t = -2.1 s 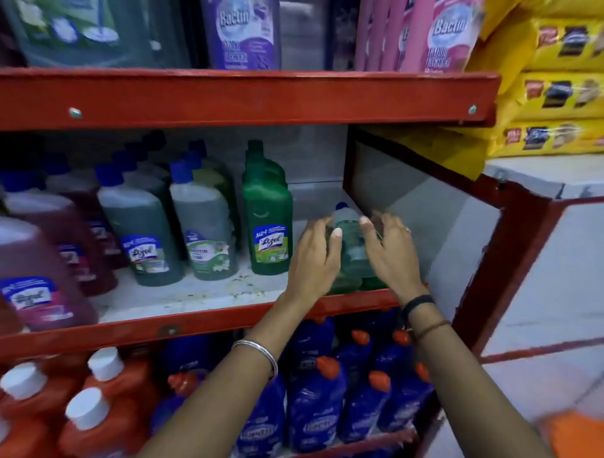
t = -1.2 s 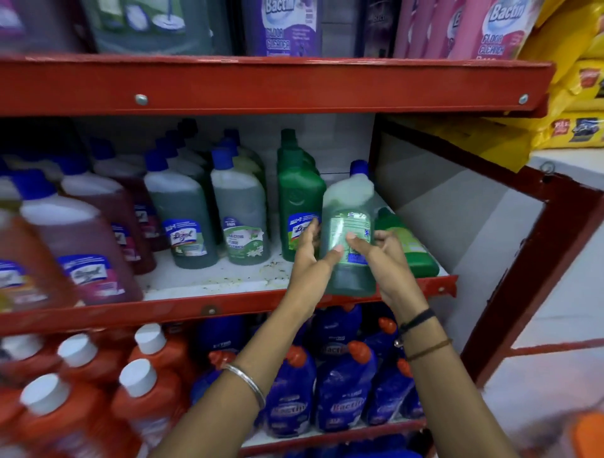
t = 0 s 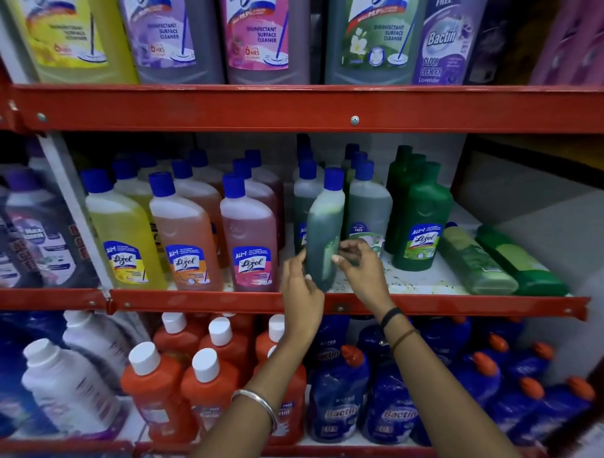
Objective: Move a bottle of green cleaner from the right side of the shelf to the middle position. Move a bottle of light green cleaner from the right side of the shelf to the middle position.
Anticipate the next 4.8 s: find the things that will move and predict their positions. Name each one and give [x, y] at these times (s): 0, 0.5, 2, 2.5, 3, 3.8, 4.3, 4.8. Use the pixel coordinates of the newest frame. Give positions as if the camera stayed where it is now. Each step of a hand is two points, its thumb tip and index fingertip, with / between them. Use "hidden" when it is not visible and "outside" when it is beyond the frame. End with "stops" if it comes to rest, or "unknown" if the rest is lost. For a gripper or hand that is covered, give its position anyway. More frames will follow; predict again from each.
light green Bactin bottle with blue cap: [475, 261] [475, 261] [475, 260] [470, 250] [379, 237] [383, 235] [376, 235] [376, 236]
left hand: [304, 281]/[305, 250] [316, 272]/[303, 240] [488, 251]/[454, 255] [459, 276]/[454, 264] [371, 269]/[362, 237] [353, 283]/[370, 261] [363, 285]/[357, 246] [478, 256]/[473, 241]
right hand: [333, 259]/[338, 248] [326, 258]/[337, 242] [497, 258]/[499, 253] [475, 269]/[479, 254] [382, 265]/[390, 240] [384, 254]/[394, 232] [384, 254]/[384, 235] [524, 245]/[533, 251]

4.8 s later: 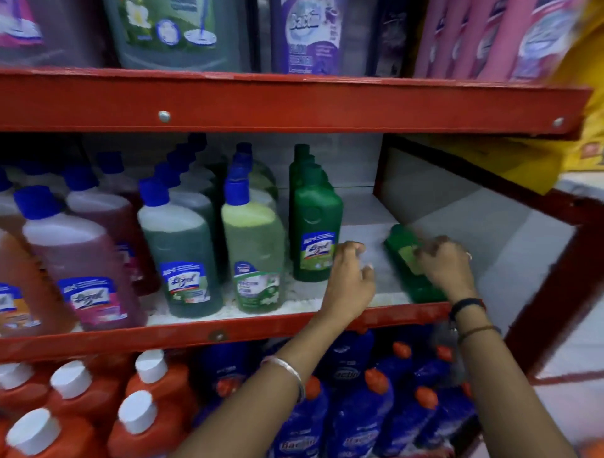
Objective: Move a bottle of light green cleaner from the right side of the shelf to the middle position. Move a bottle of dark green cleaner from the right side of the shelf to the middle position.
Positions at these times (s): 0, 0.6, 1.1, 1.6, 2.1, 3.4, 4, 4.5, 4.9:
green Lizol bottle with blue cap: [179, 253] [179, 253] [179, 253] [179, 253] [179, 253] [179, 253] [179, 253] [180, 252] [168, 262]
dark green Lizol bottle with green cap: [415, 265] [409, 244] [329, 245] [332, 244] [324, 249] [328, 252] stops
left hand: [366, 266]/[364, 249] [405, 265]/[400, 247] [314, 287]/[301, 255] [317, 311]/[324, 289] [310, 306]/[305, 261] [244, 310]/[222, 255] [227, 328]/[218, 261] [176, 315]/[149, 261] [158, 322]/[133, 267]
right hand: [417, 249]/[428, 253] [410, 240]/[408, 248] [329, 268]/[342, 251] [316, 274]/[334, 248] [340, 273]/[336, 254] [277, 303]/[287, 264] [282, 303]/[286, 268] [189, 319]/[207, 265] [195, 327]/[217, 271]

